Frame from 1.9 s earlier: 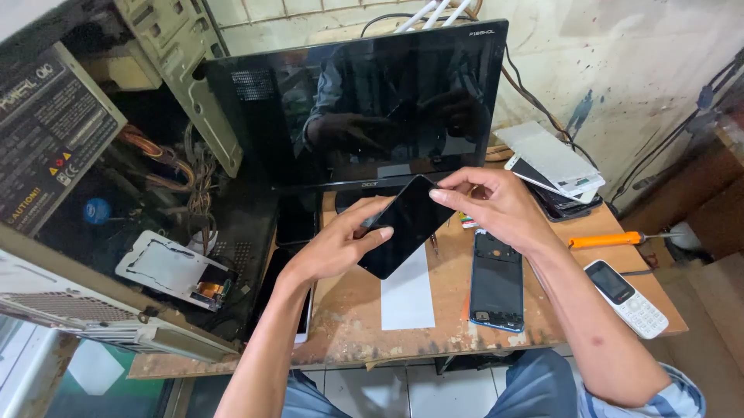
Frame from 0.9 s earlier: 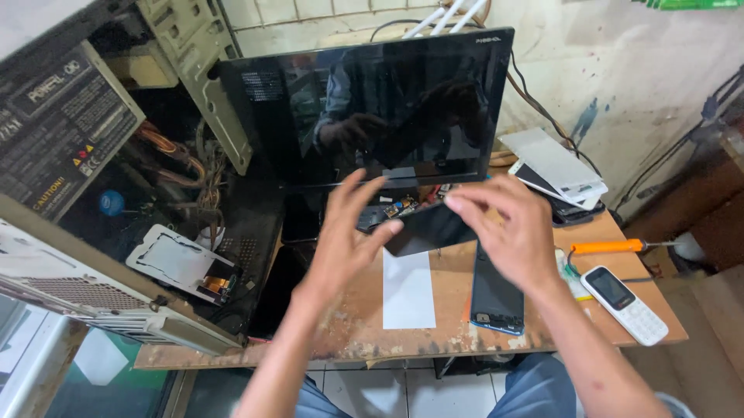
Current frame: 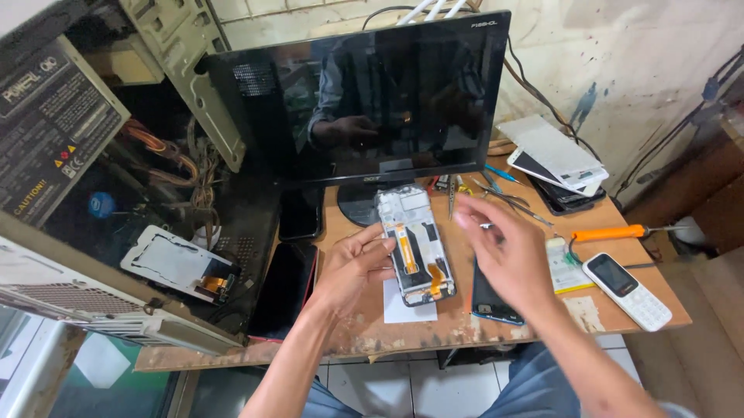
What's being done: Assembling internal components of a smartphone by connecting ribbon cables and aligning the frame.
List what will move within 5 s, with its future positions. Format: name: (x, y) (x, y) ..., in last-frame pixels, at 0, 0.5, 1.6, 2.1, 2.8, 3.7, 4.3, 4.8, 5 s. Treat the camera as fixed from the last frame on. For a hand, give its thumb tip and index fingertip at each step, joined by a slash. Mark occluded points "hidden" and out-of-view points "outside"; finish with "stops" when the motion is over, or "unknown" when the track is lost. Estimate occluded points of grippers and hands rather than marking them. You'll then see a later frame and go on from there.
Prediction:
smartphone screen and frame assembly: (415, 245) (408, 259) (408, 277) stops
left hand: (399, 240)/(398, 219) (392, 250)/(388, 232) (389, 270)/(380, 246) (384, 267)/(382, 242) (384, 270)/(388, 252) (387, 289)/(392, 285) stops
right hand: (457, 224)/(454, 203) (428, 240)/(428, 226) (424, 255)/(421, 252) (414, 242)/(405, 240) (398, 259)/(395, 257) (405, 219)/(387, 187) stops

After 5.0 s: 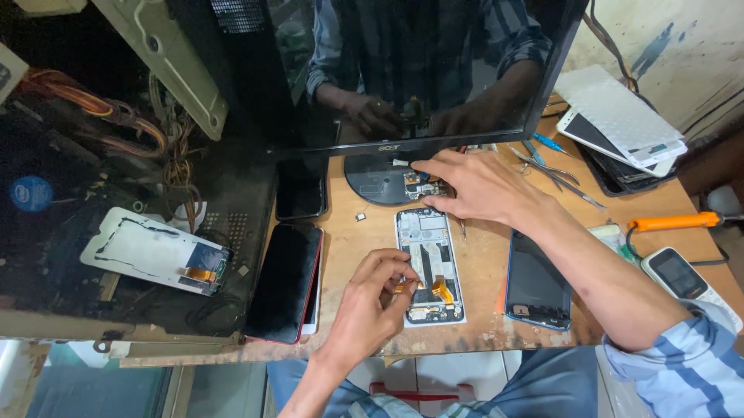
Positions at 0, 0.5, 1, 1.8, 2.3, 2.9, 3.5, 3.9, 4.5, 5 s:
phone motherboard with blue dot: (425, 186) (423, 222) stops
left hand: (410, 286)/(414, 280) (413, 286)/(411, 272) (411, 276)/(409, 264) (413, 275)/(411, 248) (413, 275)/(412, 245) (414, 276)/(412, 237) stops
right hand: (425, 200)/(415, 161) (428, 243)/(411, 200) (424, 241)/(419, 203) (431, 240)/(418, 200) (431, 244)/(419, 199) (434, 240)/(436, 203) (438, 243)/(436, 205) (438, 243)/(438, 204) (439, 243)/(435, 206) (437, 244)/(430, 210)

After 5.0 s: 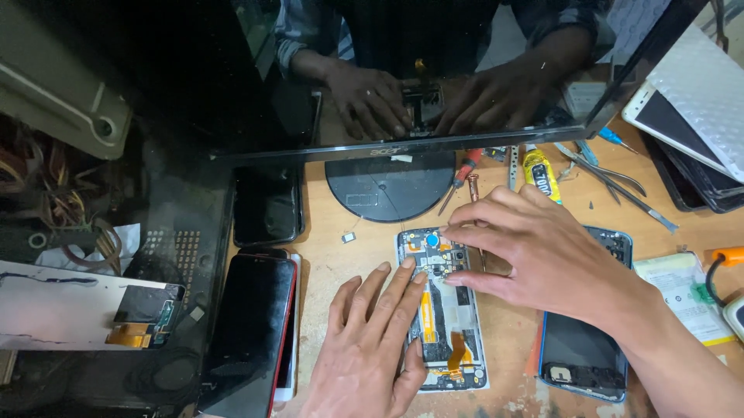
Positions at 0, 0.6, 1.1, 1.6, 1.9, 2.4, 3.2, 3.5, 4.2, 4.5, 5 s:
left hand: (423, 343)/(422, 275) (424, 340)/(424, 272) (423, 343)/(420, 274) (424, 333)/(418, 270) (424, 335)/(425, 290) (427, 334)/(425, 306) (426, 333)/(428, 299) (426, 333)/(427, 305) (426, 331)/(424, 300) stops
right hand: (452, 287)/(443, 236) (456, 283)/(450, 233) (453, 283)/(447, 230) (448, 285)/(443, 232) (447, 287)/(436, 236) (442, 290)/(433, 231) (437, 291)/(441, 233) (440, 289)/(442, 233) (441, 279)/(433, 227) (441, 282)/(435, 224) (450, 266)/(432, 229)

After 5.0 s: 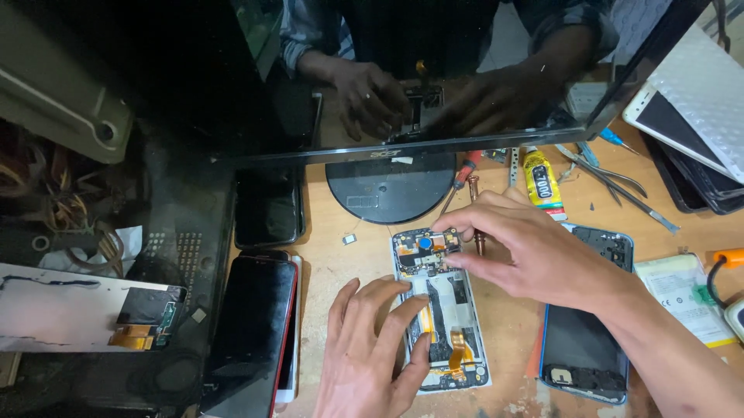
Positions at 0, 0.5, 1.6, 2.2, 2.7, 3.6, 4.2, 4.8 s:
phone motherboard with blue dot: (428, 251) (461, 221) (418, 265) (423, 255) (429, 254) stops
right hand: (451, 267)/(433, 230) (493, 220)/(476, 184) (402, 255)/(379, 270) (440, 297)/(442, 233) (454, 284)/(447, 229) (466, 269)/(455, 226) (456, 278)/(445, 225) (450, 282)/(443, 240)

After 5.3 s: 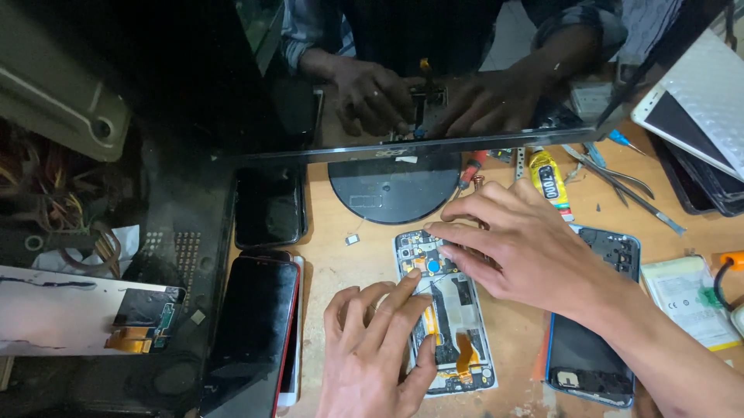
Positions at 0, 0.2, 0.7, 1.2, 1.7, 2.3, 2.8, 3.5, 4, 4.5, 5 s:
right hand: (444, 255)/(431, 234) (438, 255)/(426, 233) (432, 240)/(426, 228) (425, 237)/(424, 226) (429, 230)/(428, 229) (437, 234)/(424, 235) (447, 242)/(432, 238) (437, 255)/(411, 246) (415, 250)/(406, 235) (404, 248)/(406, 240) (435, 259)/(407, 250)

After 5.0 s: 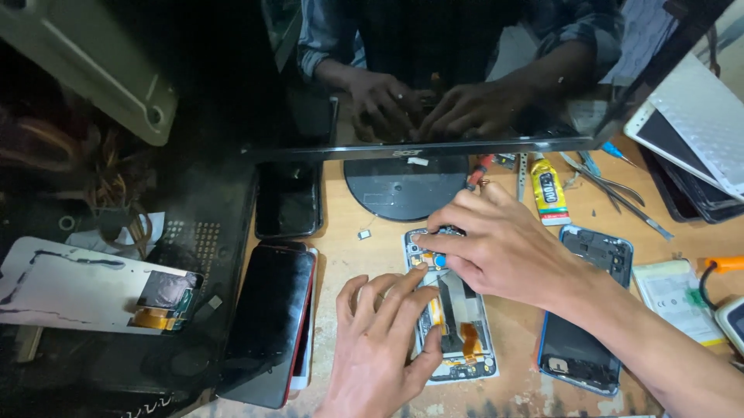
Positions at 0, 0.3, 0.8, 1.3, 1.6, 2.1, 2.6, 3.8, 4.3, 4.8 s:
smartphone screen and frame assembly: (450, 304) (455, 305) (460, 302) (463, 301) (464, 301) (464, 303) (460, 307) (459, 299) (460, 301) (471, 311)
left hand: (438, 327)/(434, 293) (442, 326)/(435, 282) (446, 325)/(436, 275) (452, 322)/(441, 272) (443, 302)/(434, 256) (425, 296)/(442, 250) (430, 291)/(437, 246) (436, 283)/(432, 273) (436, 280)/(432, 264) (440, 295)/(441, 284)
right hand: (442, 251)/(417, 242) (470, 242)/(445, 228) (482, 271)/(458, 255) (475, 265)/(454, 257) (471, 266)/(449, 250) (482, 263)/(458, 246) (477, 261)/(462, 241) (458, 259)/(453, 255) (459, 288)/(462, 285) (462, 281)/(466, 279)

